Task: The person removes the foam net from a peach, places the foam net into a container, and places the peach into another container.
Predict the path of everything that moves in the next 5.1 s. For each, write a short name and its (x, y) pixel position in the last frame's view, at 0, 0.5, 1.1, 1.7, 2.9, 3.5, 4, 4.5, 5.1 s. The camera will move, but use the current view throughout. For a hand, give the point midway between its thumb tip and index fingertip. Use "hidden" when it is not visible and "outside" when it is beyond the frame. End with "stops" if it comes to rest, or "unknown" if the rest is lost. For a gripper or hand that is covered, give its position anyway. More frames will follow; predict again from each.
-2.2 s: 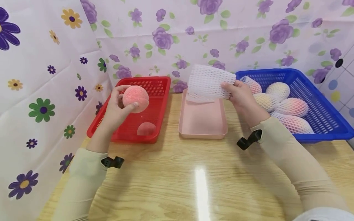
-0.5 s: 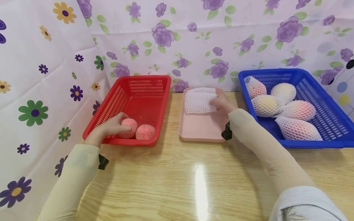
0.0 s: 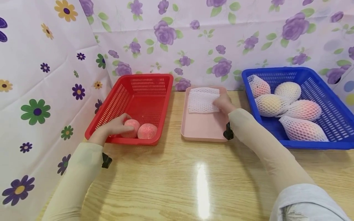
pink peach: (309, 132) (309, 132) (309, 132) (309, 132) (309, 132) (309, 132) (304, 131) (299, 130) (297, 129)
white foam net: (304, 130) (304, 130) (304, 130) (304, 130) (304, 130) (304, 130) (299, 129) (295, 128) (293, 128)
left hand: (133, 125) (133, 124) (131, 121) (142, 103) (216, 113) (238, 122) (253, 129) (259, 130) (256, 129)
right hand: (214, 97) (215, 97) (216, 95) (223, 86) (276, 101) (294, 115) unknown

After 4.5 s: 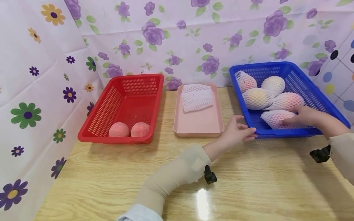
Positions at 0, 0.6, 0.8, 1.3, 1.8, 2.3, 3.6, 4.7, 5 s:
pink peach: (283, 120) (281, 120) (280, 120) (279, 120) (277, 120) (278, 118) (283, 114) (256, 106) (243, 106)
white foam net: (279, 119) (278, 119) (277, 119) (275, 119) (274, 119) (274, 118) (279, 113) (255, 105) (241, 105)
left hand: (246, 123) (244, 122) (243, 122) (242, 122) (242, 122) (240, 123) (237, 121) (231, 107) (226, 109)
right hand: (281, 117) (278, 119) (277, 120) (275, 119) (271, 119) (272, 117) (277, 111) (255, 105) (241, 106)

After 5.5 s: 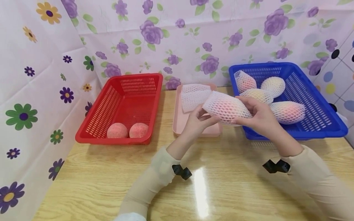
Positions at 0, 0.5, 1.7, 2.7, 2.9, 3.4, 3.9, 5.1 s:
pink peach: (228, 109) (218, 110) (215, 113) (212, 115) (210, 115) (209, 116) (204, 116) (198, 112)
white foam net: (227, 108) (218, 108) (214, 112) (214, 116) stops
left hand: (213, 111) (205, 110) (186, 104) (195, 116) (196, 115) (196, 115) (199, 118) (195, 110)
right hand: (229, 109) (221, 108) (216, 113) (216, 112) (215, 113) (217, 113) stops

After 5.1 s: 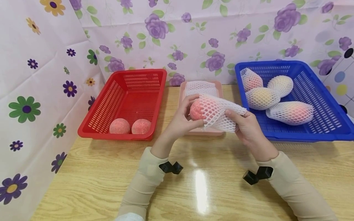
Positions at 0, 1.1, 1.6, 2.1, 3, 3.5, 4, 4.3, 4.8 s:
pink peach: (202, 110) (181, 102) (160, 104) (133, 100) (131, 98) (137, 103) (138, 108) (140, 108) (141, 111)
white foam net: (220, 114) (228, 111) (222, 105) (207, 105) (198, 108) stops
left hand: (200, 109) (182, 98) (161, 97) (139, 94) (136, 93) (140, 99) (141, 105) (143, 107) (145, 110)
right hand: (223, 109) (235, 105) (228, 99) (216, 102) (204, 104) (205, 102) (208, 101) (207, 103) (207, 104)

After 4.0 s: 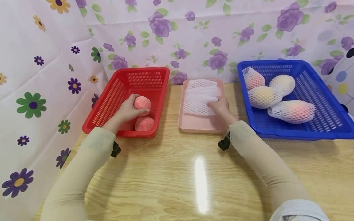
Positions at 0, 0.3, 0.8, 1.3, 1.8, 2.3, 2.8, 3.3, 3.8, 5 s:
left hand: (144, 103) (146, 105) (147, 108) (148, 109) (147, 106) (149, 96) (166, 90) (190, 89) (218, 95) (246, 118)
right hand: (210, 99) (209, 102) (209, 103) (210, 101) (209, 99) (208, 97) (210, 91) (220, 78) (244, 70) (256, 95)

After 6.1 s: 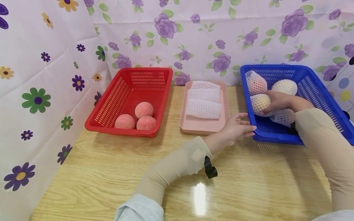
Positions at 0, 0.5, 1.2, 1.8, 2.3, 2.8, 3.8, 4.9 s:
yellow peach in foam net: (262, 104) (262, 105) (265, 103) (267, 99) (273, 95) (271, 99) (257, 104) (227, 114)
left hand: (249, 121) (249, 121) (249, 121) (245, 116) (245, 110) (247, 103) (244, 104) (214, 113)
right hand: (257, 104) (258, 104) (260, 102) (262, 97) (268, 93) (267, 96) (252, 100) (230, 114)

